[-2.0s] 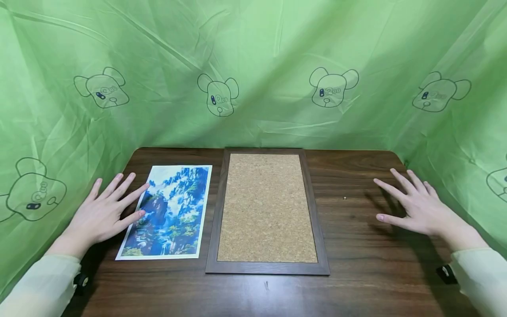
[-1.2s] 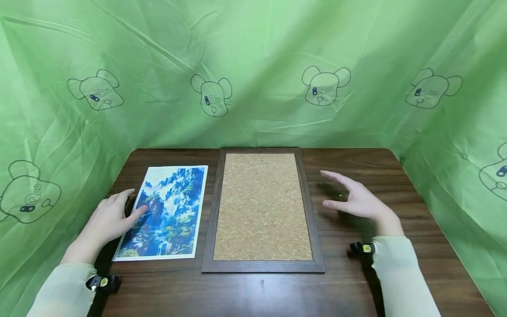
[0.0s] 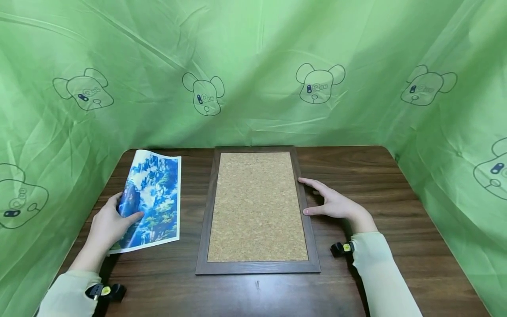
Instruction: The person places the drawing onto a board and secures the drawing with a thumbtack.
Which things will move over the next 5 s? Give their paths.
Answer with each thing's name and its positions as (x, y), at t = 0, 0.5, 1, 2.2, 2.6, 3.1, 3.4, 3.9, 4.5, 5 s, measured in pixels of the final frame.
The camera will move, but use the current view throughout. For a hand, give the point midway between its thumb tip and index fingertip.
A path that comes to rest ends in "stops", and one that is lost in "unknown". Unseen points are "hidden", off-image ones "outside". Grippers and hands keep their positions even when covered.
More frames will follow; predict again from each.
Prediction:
blue landscape drawing: (152, 199) (158, 191) (155, 176) (231, 183) (243, 199) (256, 200) stops
left hand: (126, 202) (121, 184) (134, 166) (211, 182) (216, 192) (230, 194) (222, 191) (222, 192) (220, 192) (206, 183)

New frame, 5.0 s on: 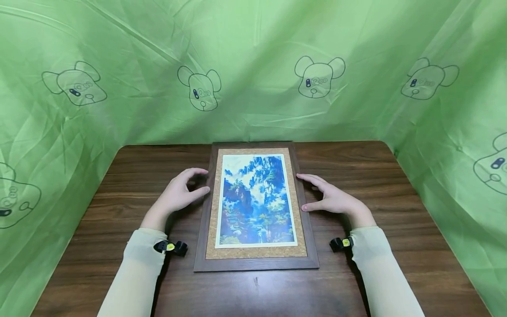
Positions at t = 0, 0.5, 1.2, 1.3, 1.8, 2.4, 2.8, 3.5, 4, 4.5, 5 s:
small metal thumbtack: hidden hidden hidden hidden (333, 191) (332, 185) (334, 183) (324, 182) (307, 179) (283, 160) (261, 156)

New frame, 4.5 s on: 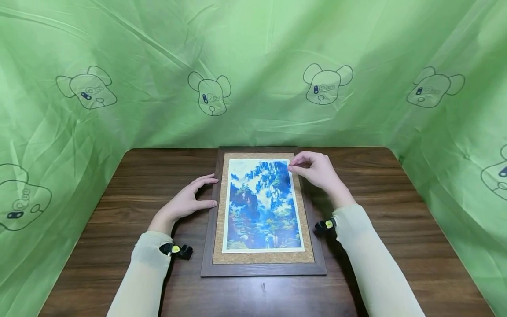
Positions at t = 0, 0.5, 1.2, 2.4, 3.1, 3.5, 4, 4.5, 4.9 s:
small metal thumbtack: (290, 165) (268, 160) (261, 160) stops
left hand: (215, 193) (223, 196) (228, 198) stops
right hand: (289, 167) (268, 161) (261, 160) (257, 161) (259, 158) (258, 160) (258, 161) (258, 164) (260, 166)

